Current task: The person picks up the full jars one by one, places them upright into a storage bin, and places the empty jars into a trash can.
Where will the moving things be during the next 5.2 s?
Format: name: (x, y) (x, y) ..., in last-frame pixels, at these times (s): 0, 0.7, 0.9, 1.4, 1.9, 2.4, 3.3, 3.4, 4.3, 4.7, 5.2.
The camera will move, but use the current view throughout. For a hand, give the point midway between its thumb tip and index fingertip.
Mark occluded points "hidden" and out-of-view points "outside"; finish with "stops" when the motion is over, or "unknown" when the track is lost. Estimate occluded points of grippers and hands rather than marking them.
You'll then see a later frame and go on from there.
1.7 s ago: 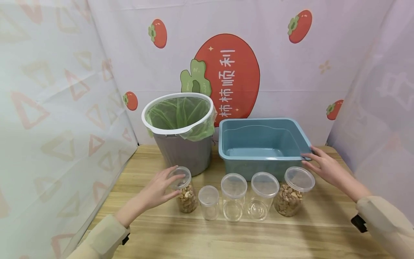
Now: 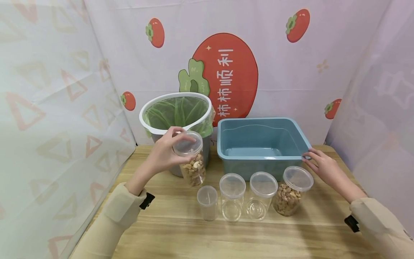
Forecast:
slim clear jar of nuts: (191, 160) (217, 135) (223, 130) (236, 125) (239, 135) (239, 141) (238, 148) (238, 148) (232, 147) stops
left hand: (193, 151) (222, 120) (229, 114) (244, 108) (248, 122) (248, 132) (245, 144) (244, 145) (251, 147) (264, 151) (286, 163)

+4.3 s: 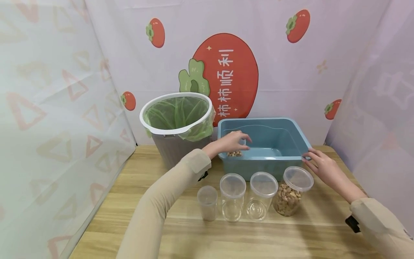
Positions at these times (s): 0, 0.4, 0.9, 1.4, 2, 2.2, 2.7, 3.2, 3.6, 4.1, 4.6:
wide clear jar of nuts: (291, 193) (291, 193) (291, 193) (291, 193) (291, 193) (291, 193) (292, 193) (292, 193) (291, 190) (289, 180) (283, 164)
left hand: (251, 147) (264, 151) (287, 163) (297, 171) (302, 178) (302, 178) (304, 180) (304, 181) (302, 178) (297, 163) (288, 146)

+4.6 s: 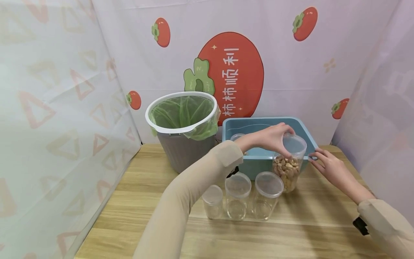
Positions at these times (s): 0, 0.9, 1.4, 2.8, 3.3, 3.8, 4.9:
wide clear jar of nuts: (289, 164) (283, 135) (273, 128) (263, 149) stops
left hand: (294, 146) (290, 112) (278, 111) (268, 145) (266, 145) (259, 142) (196, 135)
right hand: (311, 159) (311, 159) (311, 160) (311, 160) (310, 160) (311, 160) (281, 174)

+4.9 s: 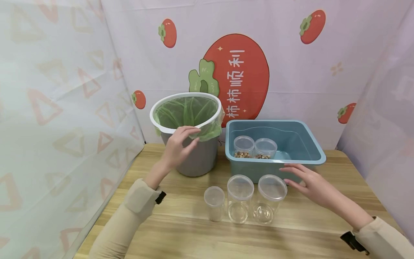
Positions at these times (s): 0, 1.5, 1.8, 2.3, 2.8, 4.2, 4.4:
wide empty clear jar: (268, 199) (268, 200) (268, 199) (275, 187) (282, 161) (231, 87) (223, 84)
left hand: (199, 135) (175, 133) stops
right hand: (285, 178) (272, 194) (272, 191) (280, 176) (290, 144) (244, 58) (236, 56)

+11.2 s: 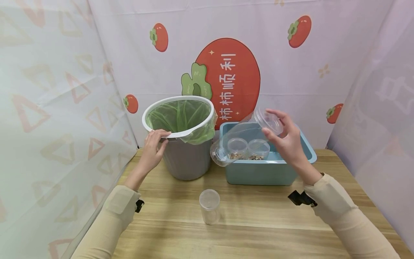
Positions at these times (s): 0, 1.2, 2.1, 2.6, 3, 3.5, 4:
tall empty clear jar: (245, 139) (214, 95) (200, 104) (193, 123) hidden hidden hidden
right hand: (266, 120) (234, 74) (204, 87) (199, 102) (201, 114) (204, 129) (207, 145)

